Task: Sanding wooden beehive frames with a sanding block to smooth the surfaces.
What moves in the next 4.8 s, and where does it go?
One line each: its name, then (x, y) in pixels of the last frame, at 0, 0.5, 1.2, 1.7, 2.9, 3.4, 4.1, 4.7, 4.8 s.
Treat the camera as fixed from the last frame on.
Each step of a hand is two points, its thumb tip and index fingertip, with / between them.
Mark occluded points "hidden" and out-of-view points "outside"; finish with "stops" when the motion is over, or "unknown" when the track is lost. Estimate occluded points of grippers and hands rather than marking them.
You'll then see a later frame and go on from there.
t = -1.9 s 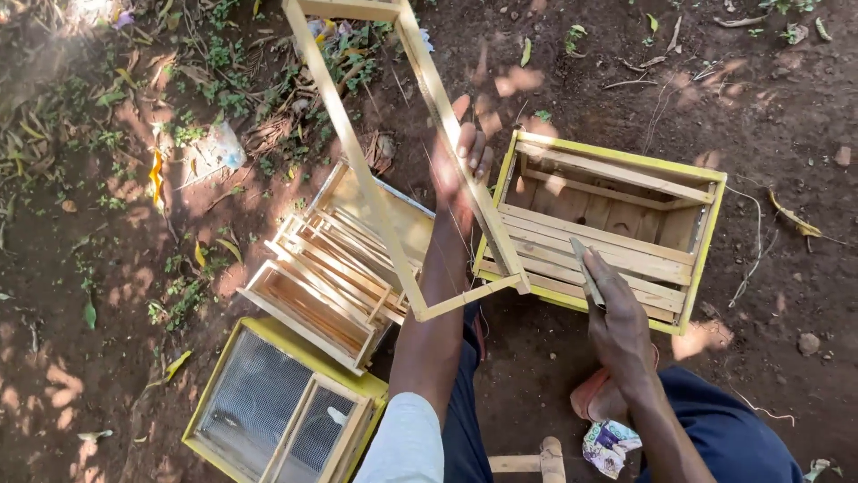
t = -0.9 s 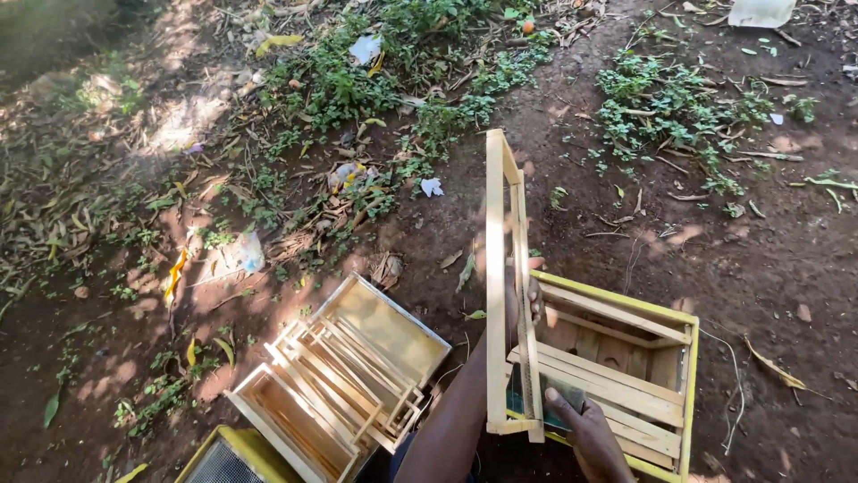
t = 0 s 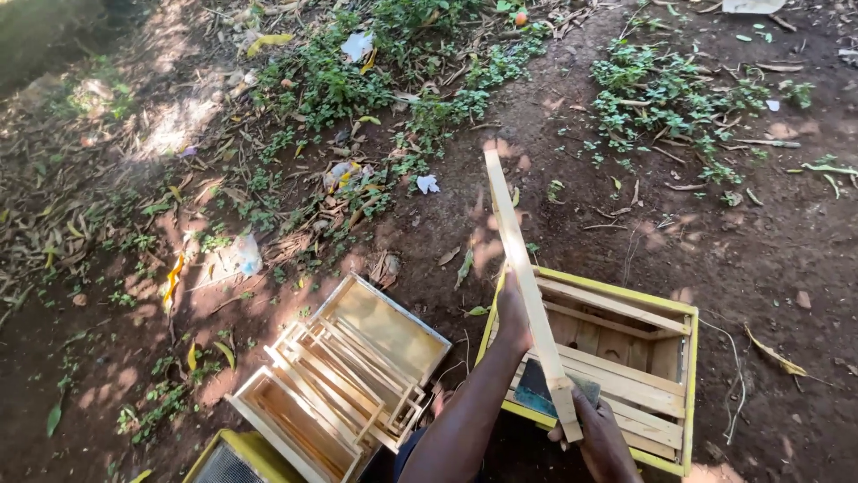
wooden beehive frame: (531, 293) (529, 268) (534, 292) (535, 291) (537, 293) (549, 295) stops
left hand: (509, 263)/(531, 278) (452, 218)/(473, 219) (510, 275)/(529, 274) (510, 275)/(530, 271) (510, 277)/(532, 281) (514, 278)/(533, 288) (512, 277)/(527, 273) stops
right hand: (574, 382)/(551, 399) (554, 346)/(553, 336) (573, 394)/(563, 395) (556, 420)/(563, 384) (554, 433)/(570, 384) (562, 430)/(574, 379) (558, 428)/(569, 381) (564, 392)/(569, 388) (563, 397)/(572, 384)

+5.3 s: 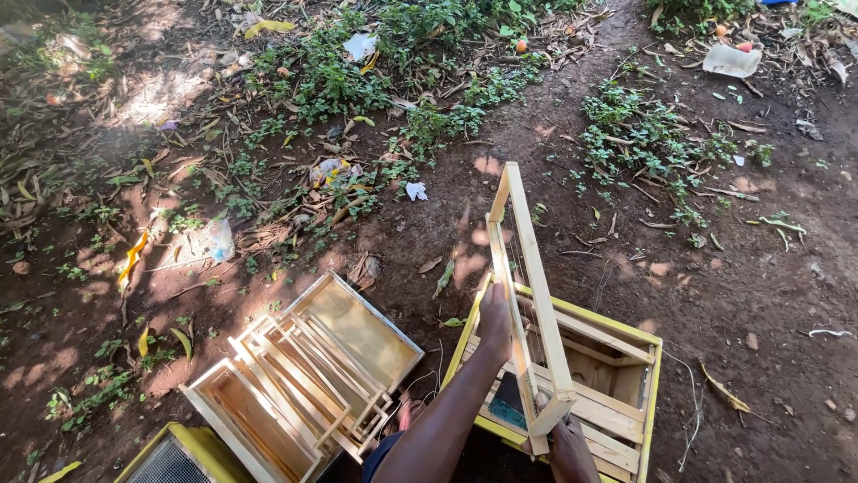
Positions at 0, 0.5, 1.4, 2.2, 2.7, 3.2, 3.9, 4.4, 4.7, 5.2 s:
wooden beehive frame: (530, 306) (531, 306) (530, 305) (531, 302) (543, 295) (514, 290) (520, 353) (511, 360) (513, 363) (520, 350)
grey-green sanding block: (517, 400) (518, 398) (518, 400) (519, 397) (537, 401) (519, 403) (598, 343) (598, 340) (609, 337) (677, 324)
left hand: (498, 286)/(507, 278) (498, 285)/(515, 282) (498, 285)/(509, 279) (501, 285)/(515, 290) (509, 283)/(508, 264) (499, 284)/(513, 292) (552, 345)/(568, 330) (552, 354)/(569, 337) (557, 360)/(574, 393) (561, 356)/(582, 340)
right hand: (535, 399)/(541, 399) (522, 435)/(540, 390) (541, 394)/(536, 398) (546, 398)/(537, 393) (552, 395)/(533, 396) (542, 400)/(523, 396) (596, 363)/(601, 325) (599, 363)/(597, 328) (599, 367)/(602, 330) (674, 342)/(690, 311)

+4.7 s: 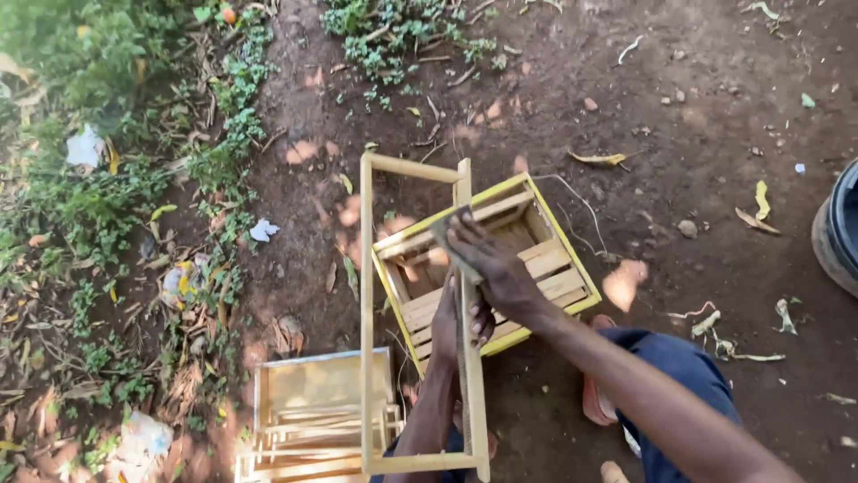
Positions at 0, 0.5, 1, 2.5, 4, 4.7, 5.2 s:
wooden beehive frame: (420, 317) (414, 304) (393, 287) (354, 269) (316, 307) (364, 264) (455, 272)
grey-green sanding block: (456, 241) (491, 186) (441, 275) (422, 405) (442, 398) (408, 319) (519, 173)
left hand: (450, 280)/(478, 296) (446, 279)/(451, 251) (422, 267)/(427, 247) (374, 233)/(375, 232) (308, 273)/(316, 244) (333, 274)/(311, 254) (425, 270)/(399, 245)
right hand: (466, 272)/(448, 239) (502, 202)/(490, 169) (461, 288)/(432, 270) (442, 418)/(417, 404) (465, 405)/(432, 386) (431, 341)/(400, 297) (511, 180)/(509, 159)

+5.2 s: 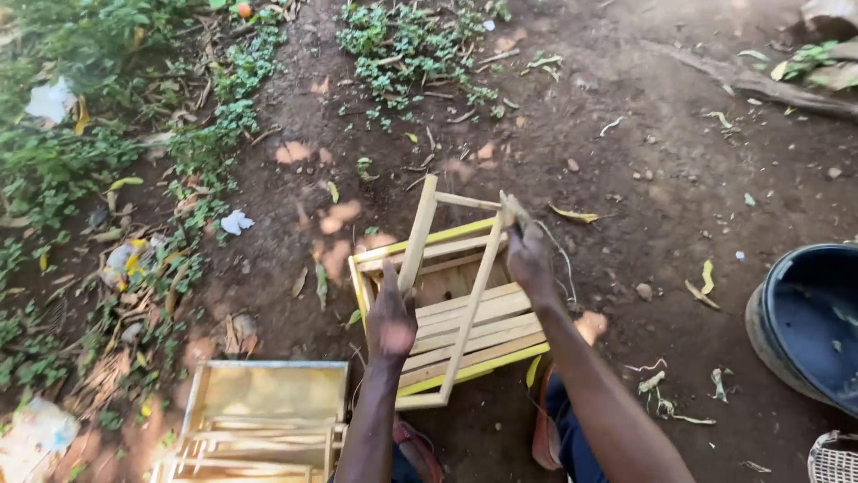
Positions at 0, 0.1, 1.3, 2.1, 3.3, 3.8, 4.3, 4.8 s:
wooden beehive frame: (440, 298) (434, 298) (420, 318) (366, 277) outside outside outside outside
grey-green sanding block: (515, 212) (530, 205) (473, 271) (552, 240) hidden hidden hidden (553, 317)
left hand: (410, 292)/(388, 263) (409, 293)/(395, 266) (452, 310)/(444, 295) (363, 287)/(347, 280) outside outside outside outside
right hand: (508, 217)/(506, 198) (528, 211)/(524, 193) (483, 266)/(471, 263) (552, 245)/(541, 239) unknown

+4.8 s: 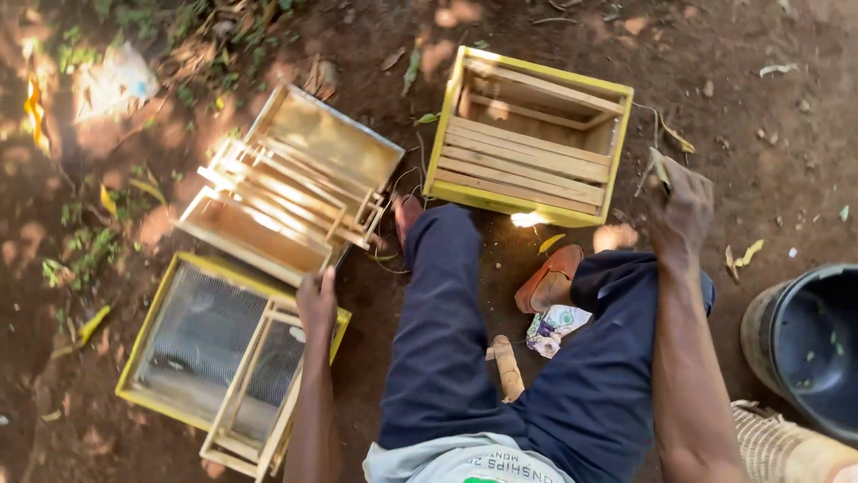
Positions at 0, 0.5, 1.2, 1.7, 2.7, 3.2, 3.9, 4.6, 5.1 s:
wooden beehive frame: (530, 142) (530, 142) (530, 140) (553, 85) (504, 16) (560, 55) (568, 134) (586, 118) (599, 103)
grey-green sanding block: (658, 169) (665, 78) (690, 78) (702, 70) (584, 90) (600, 72) (684, 55) (695, 93) (687, 58)
left hand: (329, 270)/(329, 276) (507, 127)/(497, 137) (521, 148)/(520, 145) (536, 91)/(547, 77) (456, 27)/(459, 45) (516, 76)/(506, 90) (552, 139)/(532, 143) (546, 105)/(530, 121) (542, 85)/(543, 112)
right hand: (653, 174)/(661, 157) (661, 77)/(664, 69) (689, 75)/(689, 73) (701, 68)/(702, 66) (574, 92)/(572, 78) (611, 70)/(592, 77) (673, 56)/(670, 49) (686, 99)/(681, 92) (671, 57)/(673, 45)

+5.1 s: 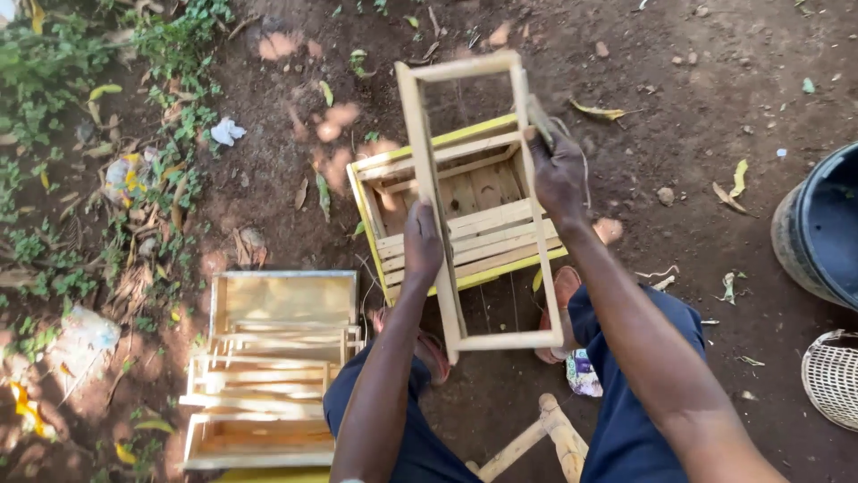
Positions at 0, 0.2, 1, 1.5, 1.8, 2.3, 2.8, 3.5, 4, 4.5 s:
wooden beehive frame: (483, 204) (418, 180) (355, 183) (297, 173) (312, 176) (340, 169) (368, 175) (409, 189) (492, 226) (481, 237)
grey-green sanding block: (540, 123) (482, 176) (480, 176) (414, 282) (417, 276) (414, 268) (425, 262) (416, 271) (442, 173) (557, 117)
left hand: (423, 201)/(440, 220) (363, 197)/(384, 205) (308, 215)/(330, 204) (277, 213)/(285, 216) (287, 211)/(304, 205) (307, 203)/(318, 194) (315, 194)/(299, 178) (345, 202)/(380, 190) (436, 220)/(464, 231) (456, 239)/(448, 258)
right hand: (524, 132)/(520, 116) (468, 183)/(463, 158) (483, 193)/(484, 159) (431, 294)/(402, 286) (428, 290)/(401, 280) (419, 281)/(399, 263) (442, 272)/(413, 255) (434, 279)/(405, 275) (449, 194)/(423, 180) (567, 130)/(547, 103)

